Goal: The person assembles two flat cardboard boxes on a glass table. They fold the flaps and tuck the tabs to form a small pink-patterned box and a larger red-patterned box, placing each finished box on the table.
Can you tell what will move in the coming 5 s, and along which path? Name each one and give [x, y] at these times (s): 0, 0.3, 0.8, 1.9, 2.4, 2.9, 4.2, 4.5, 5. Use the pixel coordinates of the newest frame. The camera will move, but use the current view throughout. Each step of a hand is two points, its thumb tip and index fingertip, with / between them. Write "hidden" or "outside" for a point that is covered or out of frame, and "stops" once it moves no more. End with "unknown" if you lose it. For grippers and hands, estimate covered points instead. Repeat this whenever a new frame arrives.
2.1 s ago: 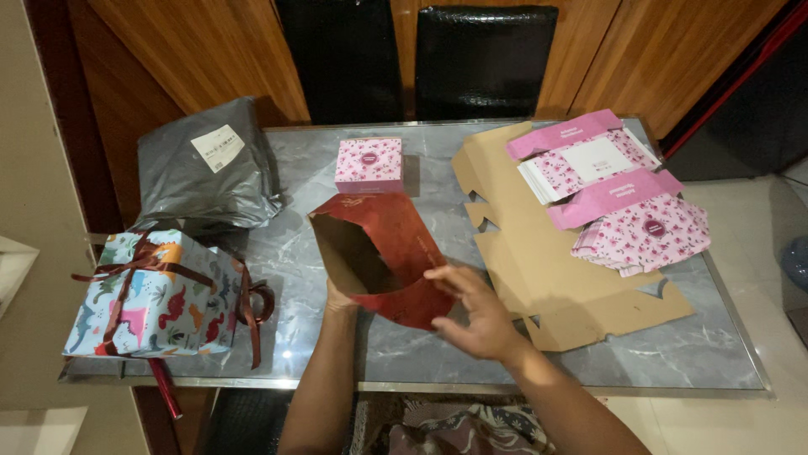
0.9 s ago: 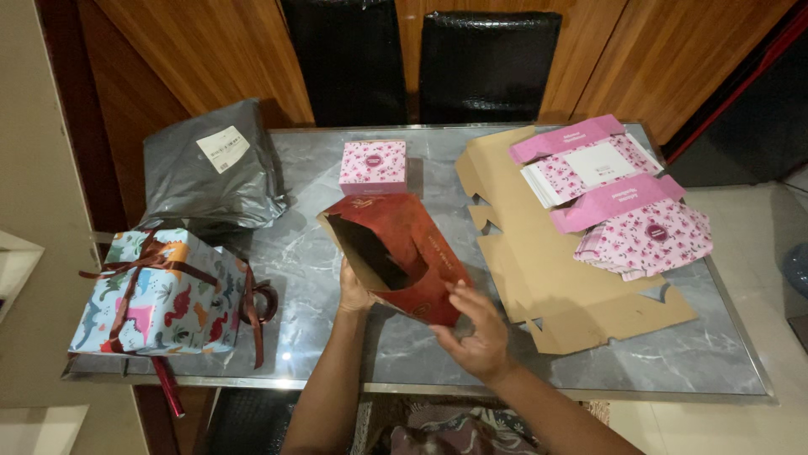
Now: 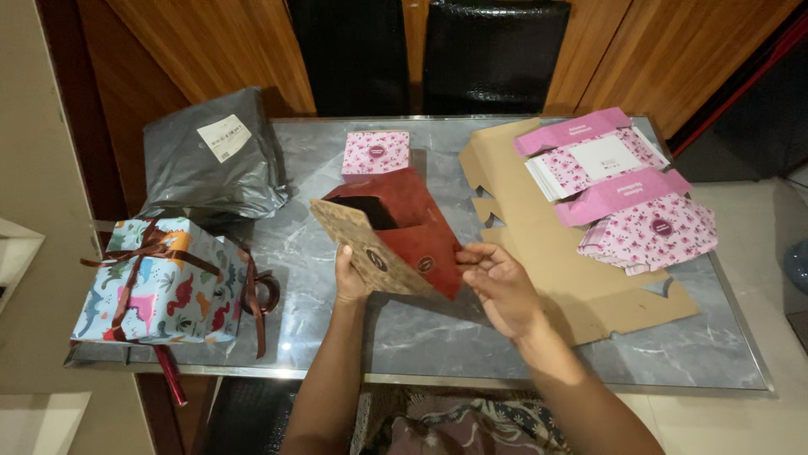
red box with tan patterned lid: [389, 238] [393, 242] [408, 245] [438, 259] [437, 259] [438, 261] [436, 262] [439, 264] [435, 282]
left hand: [346, 249]/[358, 231] [354, 255]/[361, 232] [361, 255]/[369, 229] [388, 246]/[384, 210] [393, 251]/[383, 208] [396, 267]/[384, 211] [401, 258]/[383, 213] [397, 269]/[390, 217] [393, 226]/[389, 197]
right hand: [468, 275]/[466, 249] [446, 292]/[448, 260] [463, 284]/[479, 243] [496, 262]/[497, 218] [493, 260]/[497, 209] [495, 261]/[500, 210] [490, 260]/[504, 215] [490, 258]/[496, 228] [486, 243]/[486, 227]

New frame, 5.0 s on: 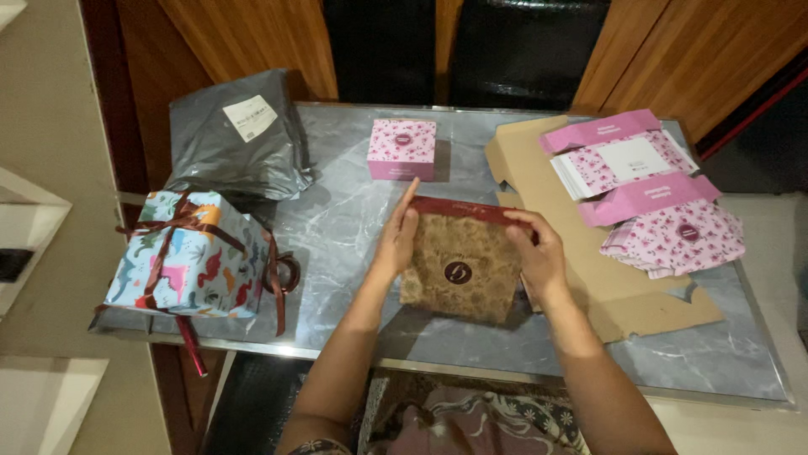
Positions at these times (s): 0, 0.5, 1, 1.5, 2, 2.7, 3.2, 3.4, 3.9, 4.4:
red box with tan patterned lid: [463, 260] [438, 252] [380, 227] [323, 177] [345, 131] [357, 135] stops
small pink floral box: [403, 148] [403, 148] [403, 148] [389, 130] [412, 134] [433, 144] stops
red and brown cardboard box blank: [578, 240] [578, 240] [578, 240] [578, 240] [578, 240] [578, 240] [545, 218] [546, 216] [559, 233] [506, 252]
left hand: [416, 208]/[412, 180] [419, 261]/[398, 222] [413, 285]/[391, 237] [323, 219]/[319, 203] [360, 164]/[342, 153] [463, 198]/[451, 167] [510, 221]/[480, 198] [521, 226]/[514, 223] [534, 236]/[532, 247] [493, 242]/[499, 242]
right hand: [507, 232]/[507, 216] [459, 251]/[490, 215] [420, 253]/[441, 222] [398, 169]/[392, 141] [438, 163]/[423, 150] [488, 230]/[479, 200] [556, 282]/[559, 257] [578, 256]/[582, 231] [598, 252]/[598, 236] [588, 266]/[590, 248]

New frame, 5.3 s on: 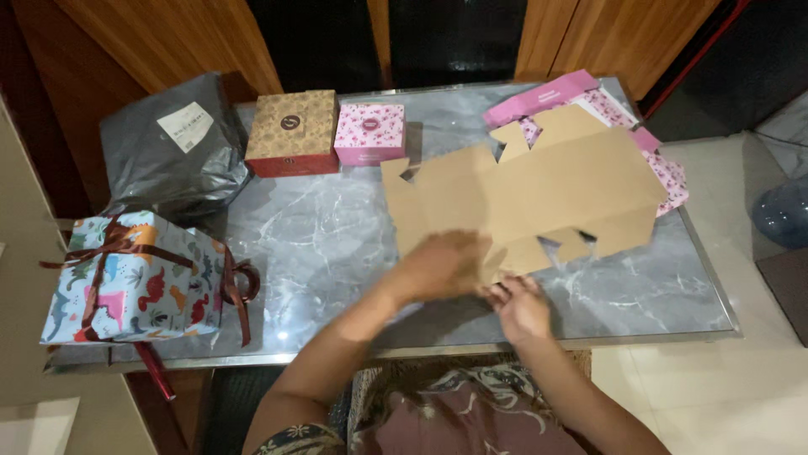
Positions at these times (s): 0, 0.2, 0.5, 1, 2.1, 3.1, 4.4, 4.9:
red and brown cardboard box blank: [518, 196] [506, 208] [508, 230] [498, 229] [483, 230] [459, 238] [451, 260] [445, 263]
left hand: [472, 290]/[484, 241] [461, 304]/[470, 259] [431, 291]/[443, 276] [442, 273]/[440, 235] [497, 288]/[500, 238] [503, 276]/[481, 246] [467, 297]/[470, 260] [467, 296]/[465, 262]
right hand: [507, 278]/[509, 272] [476, 296]/[474, 282] [490, 293]/[485, 282] [455, 314]/[453, 276] [507, 264]/[508, 223] [554, 272]/[592, 231] [533, 231]/[553, 194] [519, 254]/[517, 238]

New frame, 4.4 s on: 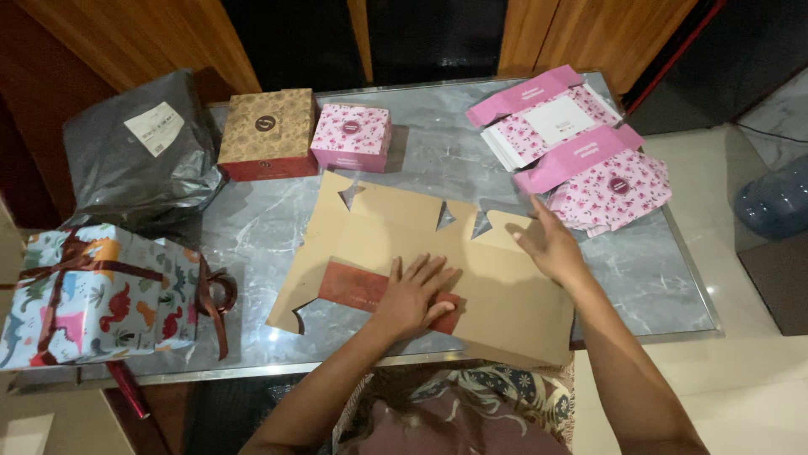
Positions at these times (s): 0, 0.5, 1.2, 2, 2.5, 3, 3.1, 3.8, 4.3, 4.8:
red and brown cardboard box blank: [436, 268] [429, 271] [426, 284] [432, 281] [445, 273] [438, 248] [438, 249] [438, 247] [441, 242] [465, 234]
left hand: [452, 308]/[455, 269] [452, 308]/[450, 272] [441, 301]/[444, 274] [337, 305]/[336, 294] [358, 334]/[356, 325] [459, 328]/[456, 292] [469, 335]/[463, 295] [321, 302]/[349, 268] [374, 322]/[377, 281] [400, 336]/[426, 309]
right hand: [517, 237]/[537, 198] [504, 262]/[501, 244] [424, 240]/[416, 224] [552, 287]/[577, 252] [583, 200]/[591, 165] [520, 282]/[535, 250] [505, 291]/[525, 256] [556, 344]/[549, 317] [529, 362]/[512, 327] [557, 288]/[549, 286]

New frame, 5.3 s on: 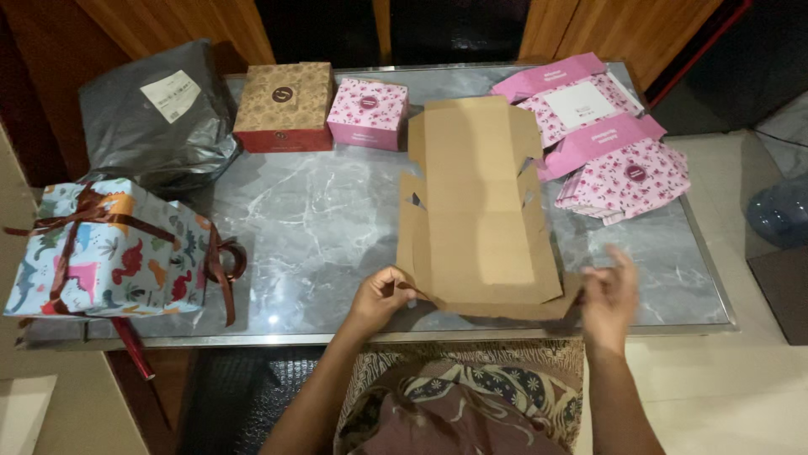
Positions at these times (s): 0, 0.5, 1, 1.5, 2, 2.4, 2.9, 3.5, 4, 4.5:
red and brown cardboard box blank: [477, 209] [495, 207] [513, 208] [512, 208] [510, 203] [511, 202] [501, 206] [486, 205] [492, 190] [488, 197]
left hand: [416, 293]/[408, 289] [440, 313]/[442, 271] [471, 253]/[474, 244] [489, 261]/[487, 257] [495, 259]/[496, 256] [498, 264]/[499, 262] [470, 275]/[472, 270] [530, 216]/[525, 214] [532, 243]/[545, 238] [536, 254]/[552, 248]
right hand: [588, 283]/[605, 255] [470, 322]/[458, 306] [505, 316]/[502, 318] [519, 296]/[526, 290] [515, 291]/[519, 284] [511, 282]/[516, 277] [598, 263]/[638, 243] [559, 275]/[554, 253] [547, 284]/[549, 253] [544, 280]/[571, 244]

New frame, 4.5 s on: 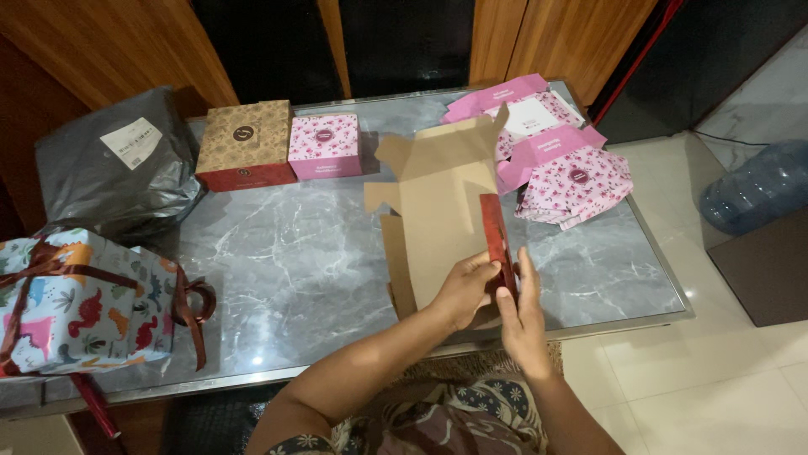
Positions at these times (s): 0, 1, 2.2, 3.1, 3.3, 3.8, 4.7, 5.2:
red and brown cardboard box blank: [444, 215] [462, 219] [476, 206] [474, 215] [471, 210] [472, 210] [485, 231] [484, 235]
left hand: [497, 266]/[512, 258] [419, 291]/[435, 272] [424, 270]/[428, 261] [438, 285]/[442, 282] [449, 284]/[447, 277] [419, 227]/[426, 215] [372, 225]/[399, 213] [387, 255]/[420, 248]
right hand: [504, 289]/[526, 252] [516, 234]/[519, 225] [473, 262]/[485, 251] [466, 272]/[470, 266] [460, 279]/[456, 268] [457, 282]/[455, 271] [455, 292]/[452, 275] [523, 227]/[499, 219]

